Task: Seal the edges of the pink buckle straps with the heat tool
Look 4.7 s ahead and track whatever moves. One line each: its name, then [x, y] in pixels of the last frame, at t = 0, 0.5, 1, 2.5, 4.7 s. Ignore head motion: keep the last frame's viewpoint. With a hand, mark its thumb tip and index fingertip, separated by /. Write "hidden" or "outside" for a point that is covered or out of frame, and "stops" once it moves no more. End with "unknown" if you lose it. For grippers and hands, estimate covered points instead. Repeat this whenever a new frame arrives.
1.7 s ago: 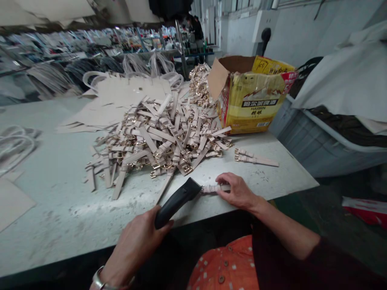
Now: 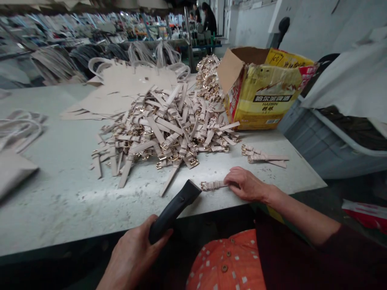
black handheld heat tool: [175, 209] [180, 209] [184, 200] [198, 203] [198, 201]
left hand: [167, 229]/[162, 231] [170, 229]/[165, 230] [170, 218]/[167, 213] [179, 219]/[180, 214] [181, 219]/[184, 211]
right hand: [234, 187]/[226, 187] [218, 189]/[214, 187] [220, 190]/[211, 187] [229, 187]/[210, 170] [221, 195]/[213, 179]

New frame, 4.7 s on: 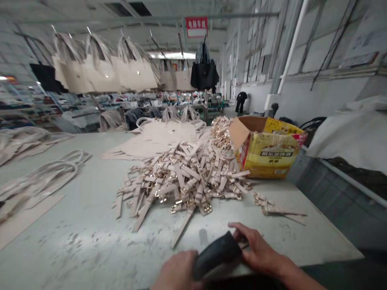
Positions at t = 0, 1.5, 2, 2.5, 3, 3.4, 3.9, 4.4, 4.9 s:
black handheld heat tool: [215, 255] hidden [187, 269] [186, 268] [197, 270] [204, 257] [201, 257] [199, 262] [200, 267]
pink buckle strap: [242, 245] [275, 204] hidden hidden hidden hidden hidden hidden hidden
pink buckle strap: hidden hidden hidden [223, 210] [236, 243] [237, 244] [236, 242] [236, 244] [241, 244]
right hand: [238, 250]/[229, 229] [277, 208]/[270, 199] [210, 190]/[203, 190] [221, 212]/[220, 213] [235, 246]/[232, 246] [241, 247]/[233, 248] [235, 248]/[234, 247] [234, 251]/[238, 253] [232, 237]/[233, 243]

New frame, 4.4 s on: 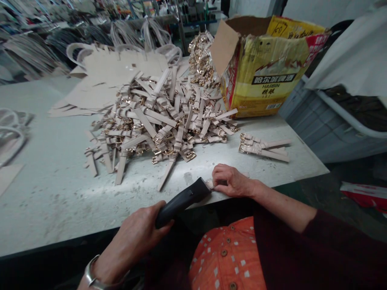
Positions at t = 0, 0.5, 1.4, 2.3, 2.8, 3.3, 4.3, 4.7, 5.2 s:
black handheld heat tool: [183, 201] [184, 204] hidden [190, 202] [188, 202] [175, 193] [173, 205] [190, 195] [184, 196]
pink buckle strap: [218, 183] [222, 183] [209, 174] [216, 181] [216, 181] [211, 183] [214, 185] [219, 183] [217, 181]
right hand: [216, 188]/[218, 189] [214, 179]/[215, 183] [205, 180]/[200, 175] [220, 185]/[204, 170] [225, 183]/[204, 166] [222, 183]/[204, 170] [218, 188]/[216, 191] [218, 185]/[218, 188] [218, 185]/[214, 180]

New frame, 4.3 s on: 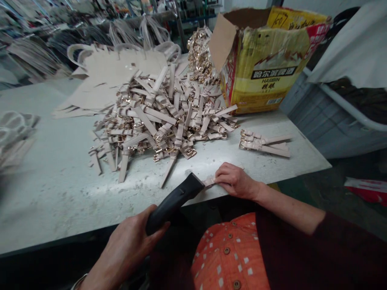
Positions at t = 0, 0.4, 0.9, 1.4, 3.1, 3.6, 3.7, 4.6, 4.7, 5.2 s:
black handheld heat tool: [174, 201] [191, 191] [185, 192] [180, 192] hidden [173, 201] [175, 201] [182, 189] [189, 185] [170, 191]
pink buckle strap: [214, 181] [219, 180] [218, 177] [217, 179] [266, 152] stops
pink buckle strap: hidden hidden hidden hidden [209, 159] [210, 165] [210, 165] [211, 170] [214, 170] [207, 171]
left hand: [167, 222]/[163, 224] [180, 211]/[176, 210] [177, 213]/[173, 212] [175, 212]/[170, 213] unknown
right hand: [219, 184]/[217, 187] [219, 181]/[219, 184] [219, 182]/[214, 177] [219, 181]/[215, 179] [212, 159]/[215, 158] [219, 163]/[213, 160] [220, 164]/[210, 160] [215, 174]/[210, 171] [215, 173]/[210, 170] [215, 169]/[207, 169]

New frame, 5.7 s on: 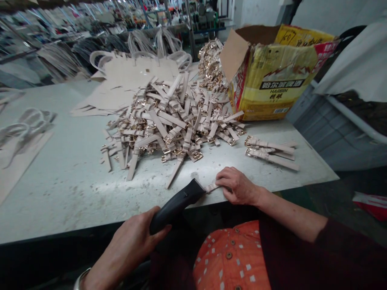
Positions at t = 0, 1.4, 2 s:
right hand: [224, 189]/[216, 188] [212, 181]/[212, 184] [219, 178]/[211, 175]

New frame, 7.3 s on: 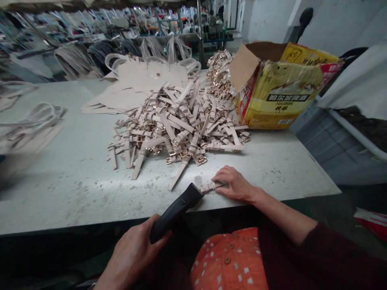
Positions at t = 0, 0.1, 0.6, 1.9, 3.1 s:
black handheld heat tool: [176, 211] [176, 209] [189, 197] [187, 199] [183, 201]
pink buckle strap: [216, 185] [216, 186] [220, 185] [225, 181] [222, 186]
left hand: [167, 231]/[164, 231] [166, 228]/[162, 226] [174, 216]/[171, 214] [173, 217]/[170, 215] [170, 220]/[167, 218]
right hand: [217, 190]/[212, 184] [215, 191]/[211, 185] [215, 190]/[213, 187] [223, 185]/[216, 183] [216, 192]/[208, 190]

